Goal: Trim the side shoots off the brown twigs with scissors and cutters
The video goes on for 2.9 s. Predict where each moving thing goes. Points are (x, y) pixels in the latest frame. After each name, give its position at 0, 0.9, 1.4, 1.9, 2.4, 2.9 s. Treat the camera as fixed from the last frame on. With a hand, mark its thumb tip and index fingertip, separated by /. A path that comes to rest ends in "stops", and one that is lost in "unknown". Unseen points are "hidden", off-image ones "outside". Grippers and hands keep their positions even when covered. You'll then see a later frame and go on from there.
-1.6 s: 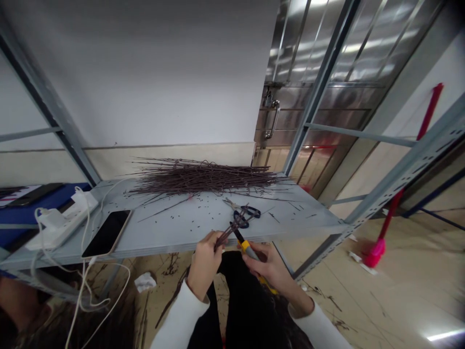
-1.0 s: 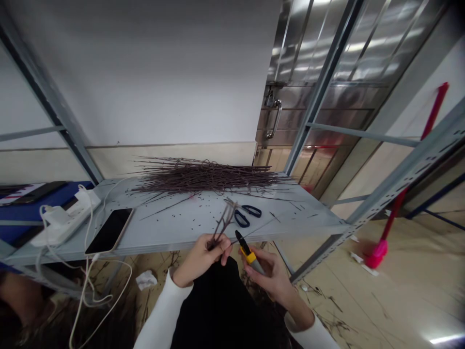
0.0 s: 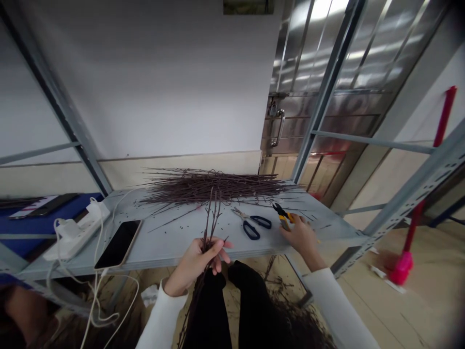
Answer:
yellow-handled cutters: (288, 218) (278, 215) stops
small bunch of brown twigs: (206, 247) (204, 247) (208, 256) (212, 266) (214, 268) (227, 247)
left hand: (228, 239)/(232, 249) (224, 242)/(234, 256) (229, 247)/(236, 255) (228, 265)/(234, 264) (231, 272)/(235, 262) (193, 280)/(198, 272)
right hand: (282, 225)/(287, 215) (235, 258)/(226, 253) (175, 310)/(182, 309) unknown

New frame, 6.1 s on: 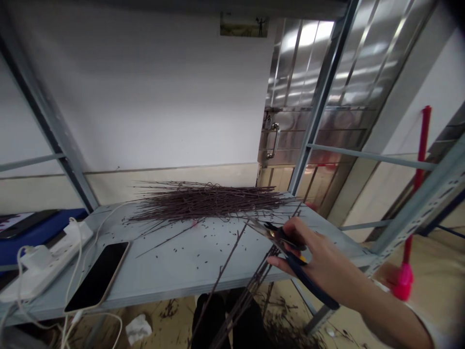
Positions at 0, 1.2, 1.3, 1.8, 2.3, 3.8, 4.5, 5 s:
blue-handled scissors: (285, 250) (252, 232) (247, 234) (239, 257) (281, 243) (297, 257) (295, 262) (300, 257)
small bunch of brown twigs: hidden (220, 271) (217, 270) (216, 264) (221, 261) (227, 266) (226, 268) (226, 274)
right hand: (268, 255)/(285, 242) (229, 233)/(245, 229) (223, 235)/(240, 231) (214, 265)/(230, 253) (259, 234)/(271, 234) (277, 267)/(289, 248) (272, 279)/(301, 266) (284, 265)/(298, 263)

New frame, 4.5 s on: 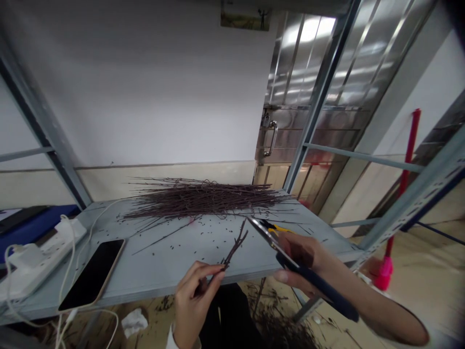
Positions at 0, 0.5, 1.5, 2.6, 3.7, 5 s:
blue-handled scissors: (292, 262) (295, 255) hidden (220, 269) (248, 286) (229, 298)
small bunch of brown twigs: (224, 266) (223, 272) (209, 286) (209, 246) (234, 241) (225, 262)
left hand: (220, 275)/(223, 270) (219, 275)/(222, 271) (206, 268)/(209, 271) (197, 190)/(199, 183) (222, 284)/(214, 261) unknown
right hand: (269, 278)/(297, 265) (279, 263)/(293, 261) unknown

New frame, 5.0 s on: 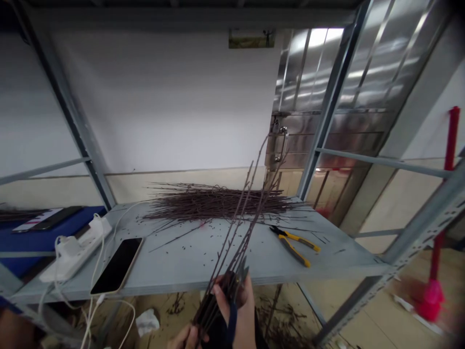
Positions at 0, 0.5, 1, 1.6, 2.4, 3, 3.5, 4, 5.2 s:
blue-handled scissors: (235, 296) (240, 290) (245, 285) (250, 244) (234, 240) (227, 255) (250, 252) hidden (279, 204)
small bunch of brown twigs: (232, 262) (218, 273) (204, 284) (229, 239) (219, 248) (229, 228) (232, 239) (240, 235) (238, 241)

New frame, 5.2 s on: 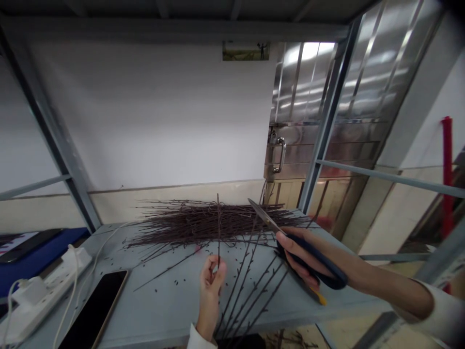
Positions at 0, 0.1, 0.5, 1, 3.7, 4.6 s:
blue-handled scissors: (291, 242) (303, 241) (326, 251) hidden (281, 268) (270, 224)
small bunch of brown twigs: (240, 281) (241, 280) (239, 282) (228, 286) (232, 283) (222, 268)
left hand: (225, 262)/(222, 266) (235, 264)/(228, 262) (239, 266)/(235, 259) (234, 271)/(230, 267) (215, 283)/(220, 287) (218, 278)/(218, 289)
right hand: (275, 233)/(288, 258) (289, 234)/(303, 263) (308, 242)/(329, 271) unknown

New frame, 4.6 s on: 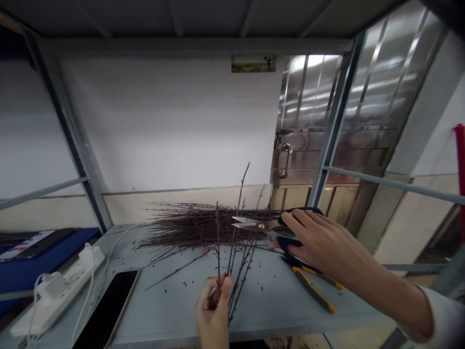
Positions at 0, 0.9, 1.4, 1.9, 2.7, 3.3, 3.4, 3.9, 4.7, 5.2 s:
blue-handled scissors: (280, 229) (286, 265) (307, 292) (275, 303) (287, 295) (295, 290) (287, 297) (244, 286) (242, 270) (256, 280)
small bunch of brown twigs: (232, 269) (236, 283) (234, 279) (233, 263) (235, 258) (223, 255) (225, 254) (221, 262) (223, 261) (227, 276)
left hand: (229, 278)/(228, 290) (224, 273)/(226, 272) (220, 270)/(222, 271) (225, 264)/(223, 276) (228, 263)/(222, 280) (214, 247)/(209, 259) (213, 245)/(208, 257) (210, 244)/(209, 248) (218, 294)/(215, 288) (216, 297)/(215, 297)
right hand: (276, 235)/(281, 223) (273, 276)/(289, 272) (331, 315)/(302, 323) (260, 298)/(275, 344) unknown

